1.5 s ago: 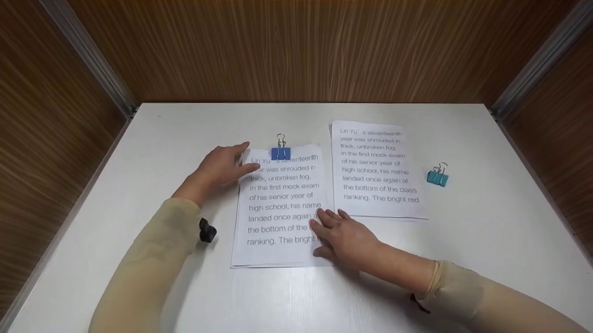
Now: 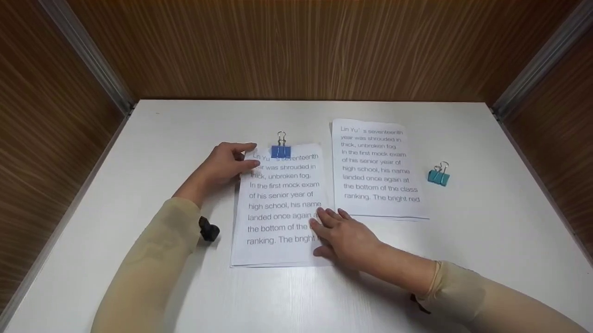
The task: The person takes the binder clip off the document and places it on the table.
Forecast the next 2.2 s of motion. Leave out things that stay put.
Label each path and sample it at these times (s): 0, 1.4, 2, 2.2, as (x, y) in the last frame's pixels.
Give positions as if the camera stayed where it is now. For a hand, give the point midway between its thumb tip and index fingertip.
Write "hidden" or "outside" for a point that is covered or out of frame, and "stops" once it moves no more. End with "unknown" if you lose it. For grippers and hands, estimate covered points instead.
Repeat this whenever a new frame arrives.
right hand: (318, 234) (318, 234) (328, 229) (332, 219)

